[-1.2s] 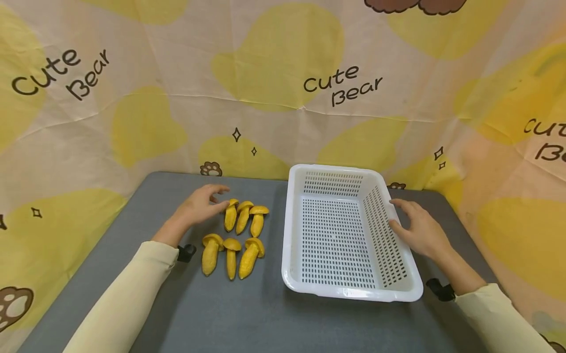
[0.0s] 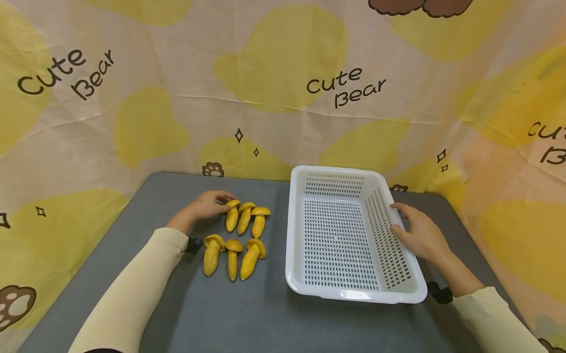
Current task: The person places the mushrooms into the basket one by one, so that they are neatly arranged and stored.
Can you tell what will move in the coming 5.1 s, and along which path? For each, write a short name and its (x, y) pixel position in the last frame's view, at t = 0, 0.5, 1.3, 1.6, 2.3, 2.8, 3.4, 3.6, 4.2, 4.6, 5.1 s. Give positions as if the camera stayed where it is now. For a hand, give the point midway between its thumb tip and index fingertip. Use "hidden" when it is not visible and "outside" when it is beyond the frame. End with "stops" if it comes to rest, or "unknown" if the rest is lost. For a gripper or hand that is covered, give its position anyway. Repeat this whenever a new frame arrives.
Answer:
small yellow mushroom: (232, 216) (231, 213) (253, 190) (275, 187) (306, 192) (318, 198) (316, 208) (315, 211) stops
left hand: (230, 203) (229, 201) (249, 177) (271, 175) (306, 181) (321, 188) (320, 198) (318, 201) (316, 202) (314, 203) (320, 201)

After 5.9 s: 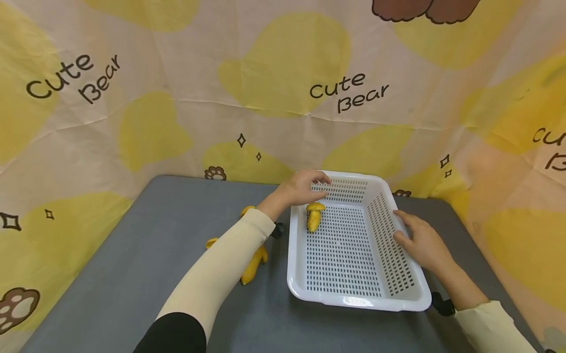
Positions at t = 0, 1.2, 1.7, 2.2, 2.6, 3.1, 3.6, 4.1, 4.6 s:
slim yellow mushroom: (247, 210) (247, 210) (247, 210) (246, 221) (246, 221) (248, 211) (257, 199) (276, 190) (306, 186)
left hand: (326, 190) (269, 195) (257, 205) (252, 209) (250, 209) (250, 199) (258, 186) (276, 177) (305, 173)

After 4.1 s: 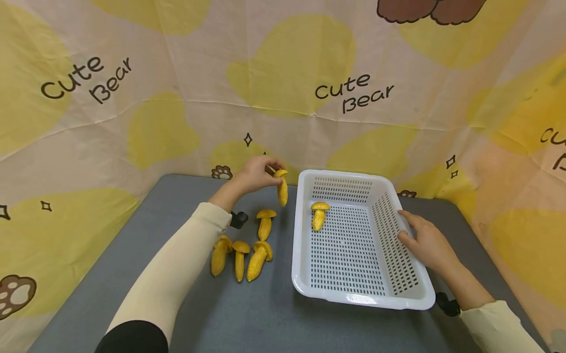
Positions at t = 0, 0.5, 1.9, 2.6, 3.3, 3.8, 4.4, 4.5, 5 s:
slim yellow mushroom: (283, 187) (312, 184) (350, 206) (346, 215) (340, 217) stops
left hand: (281, 177) (310, 173) (351, 196) (347, 205) (343, 207) stops

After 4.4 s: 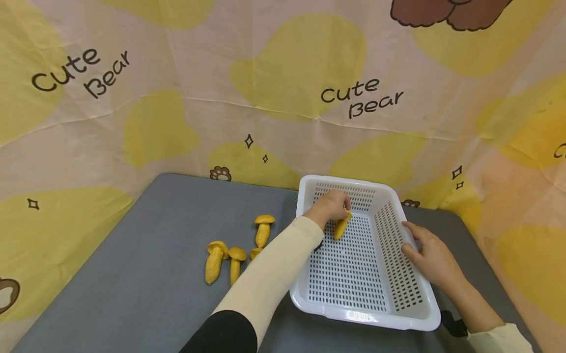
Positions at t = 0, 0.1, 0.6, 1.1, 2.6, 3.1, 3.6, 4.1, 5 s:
wide-capped yellow mushroom: (263, 230) (263, 230) (263, 230) (263, 230) (263, 230) (263, 230) (263, 230) (262, 233) (279, 209)
left hand: (345, 214) (344, 213) (344, 211) (346, 212) (306, 197) (281, 205) (271, 218) (270, 221) (287, 194)

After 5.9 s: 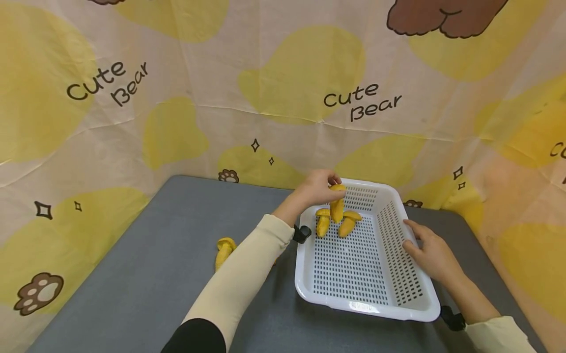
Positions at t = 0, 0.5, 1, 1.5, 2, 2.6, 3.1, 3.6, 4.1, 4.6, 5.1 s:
wide-capped yellow mushroom: (337, 203) (359, 217) (365, 225) stops
left hand: (339, 189) (363, 203) (371, 214) (378, 216) (378, 218) (374, 217) (378, 210) (377, 191) (370, 182) (350, 187) (323, 197)

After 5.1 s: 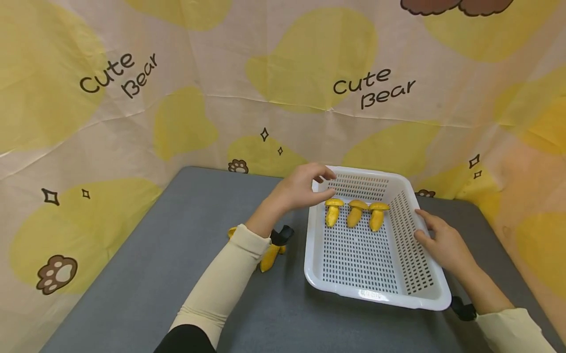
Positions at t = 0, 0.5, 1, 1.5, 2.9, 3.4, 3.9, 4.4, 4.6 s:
large yellow mushroom: (271, 257) (271, 257) (271, 257) (271, 253) (288, 224) (315, 218) (333, 226) (336, 238) (336, 241)
left hand: (332, 186) (306, 207) (285, 237) (279, 245) (290, 211) (312, 204) (334, 213) (341, 227) (342, 230)

